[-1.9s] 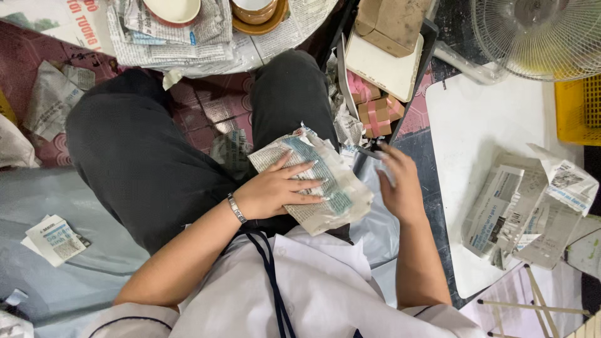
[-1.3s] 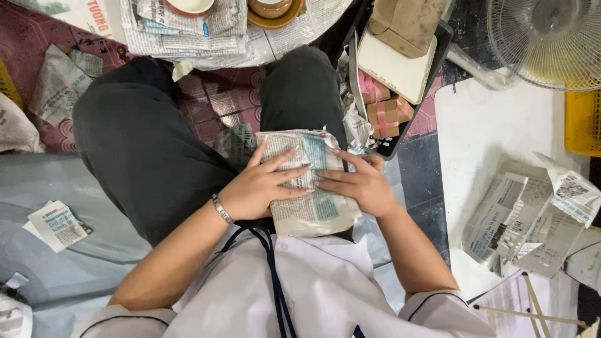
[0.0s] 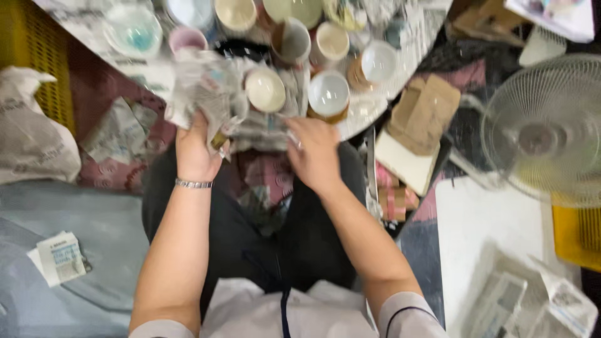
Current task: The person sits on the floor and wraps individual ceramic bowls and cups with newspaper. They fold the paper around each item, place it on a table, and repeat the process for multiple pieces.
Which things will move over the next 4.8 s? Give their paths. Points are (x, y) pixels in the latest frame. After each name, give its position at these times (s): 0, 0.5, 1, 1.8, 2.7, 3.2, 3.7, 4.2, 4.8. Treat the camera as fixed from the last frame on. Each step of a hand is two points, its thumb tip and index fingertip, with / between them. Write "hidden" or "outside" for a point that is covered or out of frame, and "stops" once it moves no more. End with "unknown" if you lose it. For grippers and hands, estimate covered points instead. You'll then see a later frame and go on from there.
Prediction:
newspaper sheet with teal print: (207, 94) (249, 92) (254, 78) (254, 94) (250, 99) stops
newspaper sheet with blue lettering and photo: hidden hidden hidden outside outside outside outside (311, 197) (282, 206)
left hand: (198, 112)/(205, 103) (227, 96)/(220, 99) (242, 90)/(227, 80) (266, 106)/(265, 86) (299, 174)/(296, 168) (310, 190)/(314, 176) (307, 189)/(312, 179) (304, 218)/(289, 160) (258, 199)/(268, 200)
right hand: (290, 144)/(288, 122) (289, 119)/(288, 108) (274, 124)/(264, 111) (270, 119)/(269, 96) (297, 62)/(303, 22) outside outside (290, 227)/(311, 192) (284, 228)/(297, 191)

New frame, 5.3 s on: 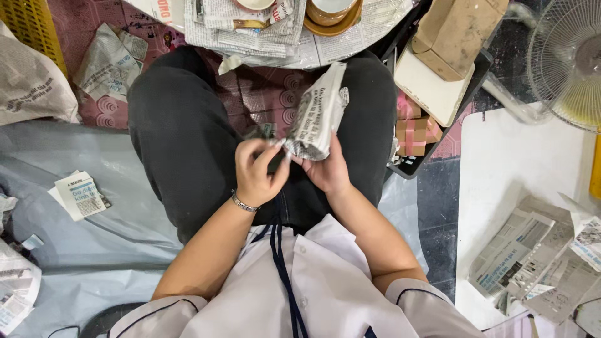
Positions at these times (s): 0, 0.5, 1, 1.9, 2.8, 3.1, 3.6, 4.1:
white patterned mug: hidden hidden hidden hidden (287, 166) (277, 151) (260, 134) (268, 145)
newspaper sheet with blue lettering and photo: (315, 117) (307, 116) (317, 120) (282, 132) (291, 140) (293, 137) (287, 143) (284, 138)
left hand: (289, 159)/(281, 144) (293, 154)/(283, 155) (288, 167)/(285, 167) (280, 152)/(273, 121) (295, 195)/(276, 136) (286, 187)/(260, 123) (253, 157)/(248, 113) (283, 165)/(257, 120)
right hand: (332, 129)/(306, 120) (315, 137)/(297, 127) (329, 132)/(309, 122) (324, 151)/(301, 131) (311, 143)/(292, 142) (309, 137)/(289, 138) (304, 136)/(288, 140) (297, 151)/(289, 129)

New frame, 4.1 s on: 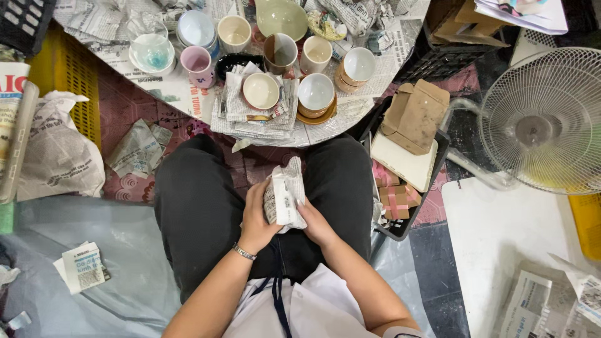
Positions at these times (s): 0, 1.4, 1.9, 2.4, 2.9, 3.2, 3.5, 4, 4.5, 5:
white patterned mug: (274, 202) (282, 182) outside outside outside outside outside hidden hidden hidden
newspaper sheet with blue lettering and photo: (288, 192) (318, 175) (316, 201) (320, 197) (321, 201) (314, 202) (318, 212) (326, 220) (338, 209) (323, 216)
left hand: (288, 216)/(266, 180) (283, 196)/(261, 147) outside outside outside outside (310, 105)/(314, 81) (339, 241)/(354, 221) (346, 240)/(356, 197) (328, 237)/(334, 194)
right hand: (299, 204)/(291, 187) (335, 187)/(326, 176) (353, 205)/(349, 200) (356, 210)/(352, 198) (358, 210)/(356, 197) (354, 199)/(350, 197) (358, 183)/(354, 178) (370, 180)/(357, 174) (353, 208)/(386, 186) (352, 224)/(358, 181)

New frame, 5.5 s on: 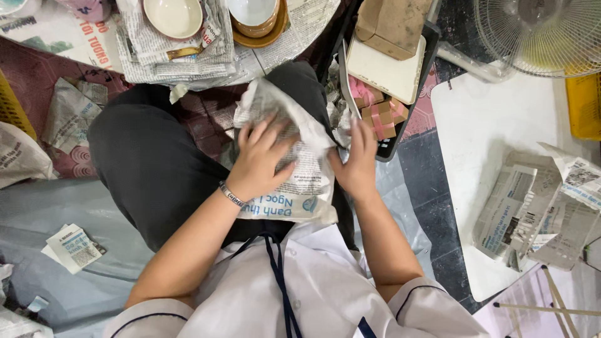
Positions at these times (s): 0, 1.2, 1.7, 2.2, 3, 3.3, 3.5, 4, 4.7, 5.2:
newspaper sheet with blue lettering and photo: (286, 155) (300, 152) (296, 149) (293, 142) (288, 133) (289, 137) (288, 138) (290, 140) (308, 169) (305, 172)
left hand: (296, 167)/(300, 140) (267, 183)/(281, 168) (277, 156)/(271, 133) (269, 144)/(265, 127) (277, 128)/(278, 120) (258, 120)/(252, 120) (251, 116)/(246, 123) (251, 120)/(250, 109) (293, 191)/(316, 175) (275, 200)/(309, 189)
right hand: (334, 151)/(347, 126) (337, 169)/(331, 148) (335, 162)/(332, 153) (323, 151)/(328, 123) (330, 130)/(328, 124) (322, 121)/(334, 131) (322, 123)/(336, 122) (326, 122)/(322, 117) (339, 195)/(326, 210) (349, 187)/(341, 170)

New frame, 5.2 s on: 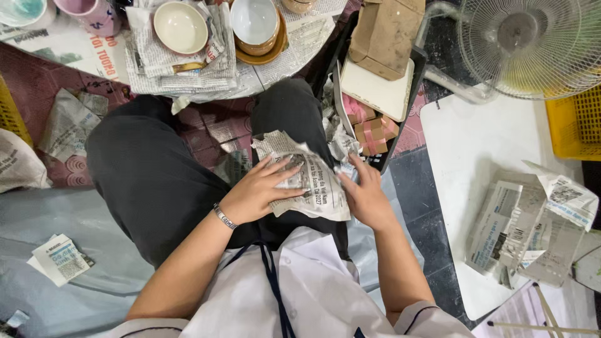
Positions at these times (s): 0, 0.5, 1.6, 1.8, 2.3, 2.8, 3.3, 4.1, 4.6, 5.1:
red bowl with cream interior: (180, 27) (180, 27) (180, 27) (180, 27) (200, 31) (222, 35) (191, 28) (193, 38) stops
newspaper sheet with blue lettering and photo: (302, 177) (294, 165) (256, 143) (171, 109) (173, 40) (186, 35) (177, 36) (181, 47) stops
left hand: (273, 203)/(306, 192) (275, 176)/(275, 175) (237, 150)/(229, 135) (159, 118)/(153, 98) (151, 55)/(135, 47) (165, 52)/(141, 46) (159, 42)/(153, 27) (198, 62)/(182, 34) (193, 61)/(173, 31) (172, 45)/(161, 24)
right hand: (345, 192)/(337, 175) (322, 186)/(323, 182) (304, 142)/(316, 123) (253, 102)/(249, 84) (216, 77)/(209, 68) (226, 62)/(225, 63) (213, 67)/(194, 51) (209, 80)/(196, 44) (209, 78)/(202, 40) outside

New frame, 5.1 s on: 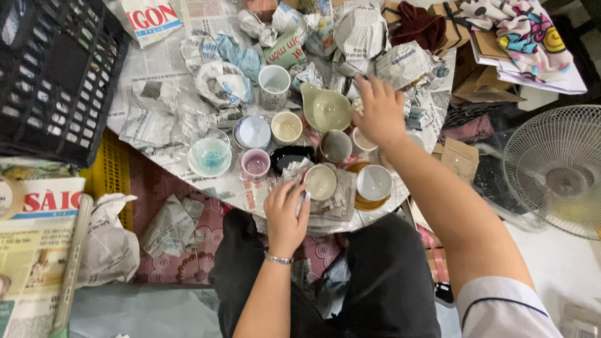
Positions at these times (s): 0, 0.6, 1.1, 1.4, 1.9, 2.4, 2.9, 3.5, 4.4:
crumpled newspaper wrapper with blue logos: (360, 36) (360, 36) (353, 35) (359, 31) (398, 67) (350, 265) (329, 272) (310, 265) (305, 285)
pale blue scalloped bowl: hidden hidden hidden hidden hidden hidden hidden (324, 285) (347, 330)
left hand: (308, 199)/(302, 185) (309, 195)/(305, 182) (307, 194)/(304, 182) (303, 191)/(300, 181) (292, 199)/(289, 186) (363, 295)/(361, 277) (297, 308)/(303, 307) (347, 332)/(337, 334) (332, 316)/(322, 297)
right hand: (354, 113)/(359, 76) (356, 73)/(354, 17) (331, 65)/(352, 12) (346, 54)/(361, 12) (416, 85)/(431, 64) (377, 271)/(369, 252) (372, 262)/(353, 255) (360, 260)/(342, 256) (349, 264)/(337, 262)

